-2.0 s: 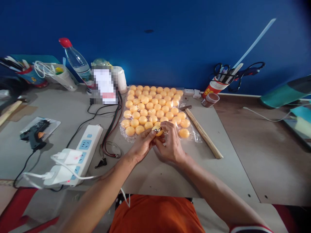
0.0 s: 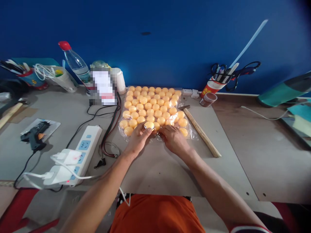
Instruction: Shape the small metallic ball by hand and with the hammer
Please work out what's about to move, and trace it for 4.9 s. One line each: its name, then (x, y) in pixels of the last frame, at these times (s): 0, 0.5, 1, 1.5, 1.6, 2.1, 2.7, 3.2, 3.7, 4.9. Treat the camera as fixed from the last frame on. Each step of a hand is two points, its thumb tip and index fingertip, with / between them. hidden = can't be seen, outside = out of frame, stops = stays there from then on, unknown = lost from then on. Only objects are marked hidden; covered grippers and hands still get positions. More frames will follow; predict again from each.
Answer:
small yellow ball with metallic trim: (149, 126) (152, 129) (154, 130) (156, 130) (154, 130) (154, 131) stops
left hand: (154, 128)/(153, 126) (158, 132)/(153, 125) (159, 134)/(156, 126) (160, 135)/(157, 128) (160, 135)/(155, 129) (160, 137)/(157, 126) (155, 137)/(156, 126) stops

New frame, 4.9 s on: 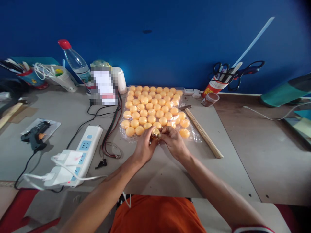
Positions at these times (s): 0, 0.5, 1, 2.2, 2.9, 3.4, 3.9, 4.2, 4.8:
left hand: (157, 138)/(157, 127) (159, 138)/(157, 127) (157, 133)/(159, 125) (160, 135)/(157, 132) (158, 133)/(156, 131) (155, 131)/(155, 131) (155, 130)/(158, 131) (156, 132)/(158, 130) (158, 134)/(156, 131)
right hand: (157, 135)/(162, 135) (158, 134)/(161, 130) (163, 133)/(160, 129) (161, 135)/(161, 129) (162, 134)/(161, 130) (162, 137)/(160, 132) (162, 137)/(161, 131) (162, 135)/(162, 131) (157, 139)/(159, 130)

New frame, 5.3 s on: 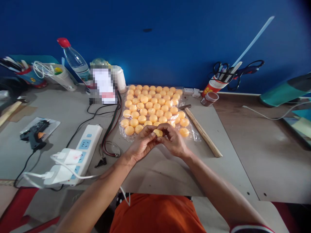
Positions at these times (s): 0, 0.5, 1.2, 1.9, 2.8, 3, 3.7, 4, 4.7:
small yellow ball with metallic trim: (158, 133) (156, 131) (151, 128) (150, 126) (154, 129) (154, 129) stops
left hand: (157, 134)/(156, 130) (153, 128)/(156, 126) (147, 123)/(151, 123) (152, 129)/(152, 122) (155, 132)/(155, 120) (157, 134)/(156, 122) (160, 134)/(159, 125) stops
right hand: (156, 137)/(158, 130) (165, 129)/(164, 126) (169, 134)/(164, 137) (165, 133)/(163, 136) (168, 125)/(171, 128) (168, 127)/(168, 128) (162, 134)/(163, 134) (161, 134)/(161, 136) (161, 135)/(161, 136)

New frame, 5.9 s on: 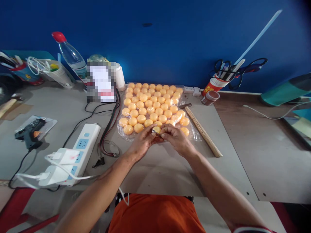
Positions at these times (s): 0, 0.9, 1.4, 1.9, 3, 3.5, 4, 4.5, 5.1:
small yellow ball with metallic trim: (156, 130) (156, 131) (157, 131) (157, 131) (149, 126) (153, 130) (151, 126) (152, 128) (155, 130)
left hand: (159, 133)/(159, 125) (159, 133)/(158, 127) (159, 133)/(159, 126) (159, 133)/(159, 126) (154, 128)/(153, 124) (158, 134)/(156, 127) (150, 126)/(154, 126) (154, 129)/(155, 129) (158, 132)/(159, 129)
right hand: (161, 135)/(162, 137) (161, 135)/(161, 135) (159, 133)/(165, 132) (159, 132)/(162, 130) (165, 135)/(163, 137) (167, 133)/(166, 134) (165, 128)/(165, 129) (164, 131)/(162, 130) (162, 132)/(161, 130)

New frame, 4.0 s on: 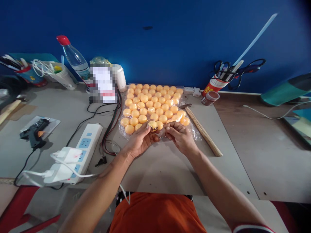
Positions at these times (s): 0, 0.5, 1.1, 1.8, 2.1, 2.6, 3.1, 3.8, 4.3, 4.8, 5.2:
left hand: (152, 126)/(155, 126) (155, 129)/(156, 128) (159, 132)/(160, 128) (161, 133)/(160, 124) stops
right hand: (166, 127)/(166, 129) (165, 130)/(163, 129) (163, 131)/(162, 129) (162, 132)/(163, 134) (162, 132)/(163, 133) (163, 132)/(164, 135) (161, 133)/(164, 136) (160, 133)/(165, 137) (160, 133)/(165, 136) (159, 133)/(163, 135) (159, 133)/(166, 133)

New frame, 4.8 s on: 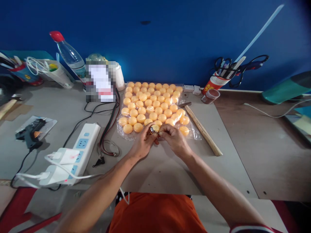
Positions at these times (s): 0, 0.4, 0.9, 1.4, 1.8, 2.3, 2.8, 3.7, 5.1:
small yellow ball with metallic trim: (155, 129) (155, 129) (156, 130) (153, 126) (154, 127) (155, 129) (157, 130) (158, 132) (157, 136)
left hand: (160, 133)/(157, 124) (160, 133)/(158, 125) (160, 132)/(160, 125) (155, 129)/(157, 126) (152, 130)/(155, 120) (151, 126)/(155, 122) (153, 129)/(156, 124) stops
right hand: (157, 132)/(162, 135) (158, 132)/(165, 132) (160, 131)/(161, 128) (164, 127)/(165, 129) (164, 127)/(163, 127) (163, 128)/(162, 128) (160, 136)/(156, 125) (158, 137)/(153, 126) (155, 143)/(151, 127)

